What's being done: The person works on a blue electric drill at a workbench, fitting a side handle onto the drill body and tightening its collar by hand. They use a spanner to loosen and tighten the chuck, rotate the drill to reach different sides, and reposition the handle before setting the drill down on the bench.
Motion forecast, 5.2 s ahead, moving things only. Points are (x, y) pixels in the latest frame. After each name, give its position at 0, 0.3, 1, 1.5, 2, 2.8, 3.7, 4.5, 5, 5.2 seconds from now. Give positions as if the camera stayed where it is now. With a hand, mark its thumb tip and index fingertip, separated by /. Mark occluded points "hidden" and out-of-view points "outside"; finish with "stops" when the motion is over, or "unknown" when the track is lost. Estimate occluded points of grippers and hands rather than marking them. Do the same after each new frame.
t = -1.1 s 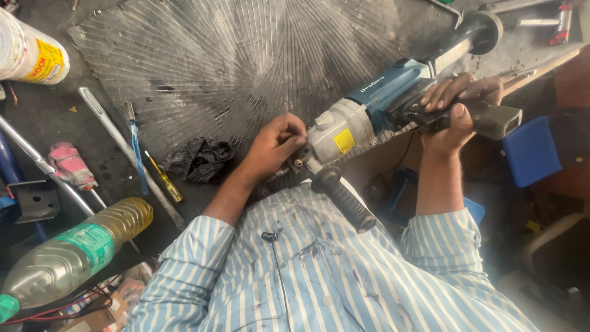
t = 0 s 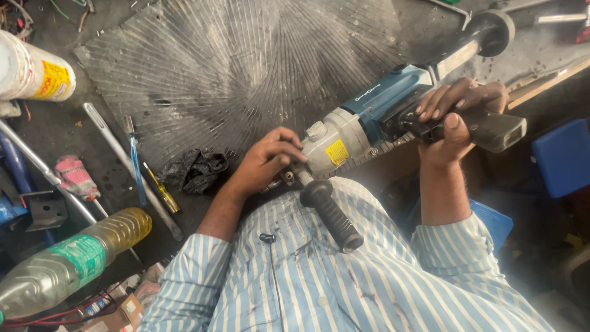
blue and grey electric drill: (376, 113) (372, 111) (372, 116) (346, 79) (355, 97) (356, 96) (345, 110) (343, 121) (346, 119) (348, 115)
left hand: (295, 160)/(303, 158) (297, 154)/(301, 149) (289, 186)/(275, 169) (252, 133)/(237, 117) (302, 183)/(271, 159) (302, 182)/(271, 152) (309, 182)/(281, 138) (318, 194)/(301, 142) (279, 176)/(275, 158) (278, 162)/(266, 129)
right hand: (453, 115)/(467, 102) (454, 115)/(471, 101) (523, 148)/(488, 137) (474, 119)/(460, 127) (373, 164)/(404, 145) (382, 166)/(402, 136) (252, 142)/(276, 141) (263, 163)/(274, 147) (276, 158)/(290, 143) (279, 161)/(300, 152)

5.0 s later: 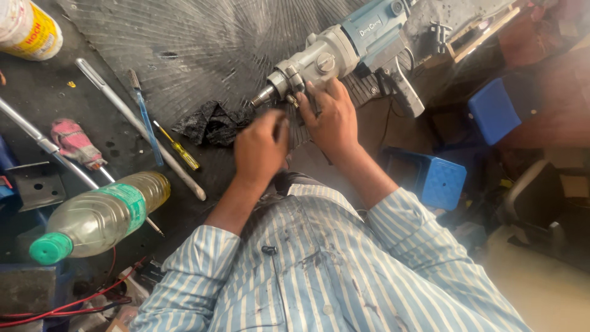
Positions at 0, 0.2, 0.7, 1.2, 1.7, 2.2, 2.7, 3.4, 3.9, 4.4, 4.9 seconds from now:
blue and grey electric drill: (360, 41) (358, 41) (357, 43) (360, 41) (357, 41) (354, 43) (353, 38) (351, 49) (354, 52) (359, 55) (362, 67)
crumpled black rag: (212, 124) (212, 124) (212, 124) (212, 124) (212, 124) (212, 124) (212, 124) (212, 124) (212, 124) (208, 130) (246, 57)
left hand: (293, 120)/(286, 102) (293, 102)/(283, 64) (288, 96)/(287, 61) (302, 105)/(289, 63) (300, 102)/(285, 62) (295, 103)/(284, 67) (304, 102)/(274, 70) (265, 105)/(263, 67) (278, 112)/(270, 73) (252, 136)/(231, 111) (259, 90)/(250, 78)
right hand: (295, 92)/(305, 77) (295, 99)/(312, 90) (304, 86)/(302, 103) (309, 79)/(311, 86) (314, 92)/(334, 69) (312, 101)/(284, 58) (297, 99)/(260, 36) (308, 156)/(307, 152) (310, 159)/(313, 153) (315, 166)/(326, 165) (310, 167)/(319, 170)

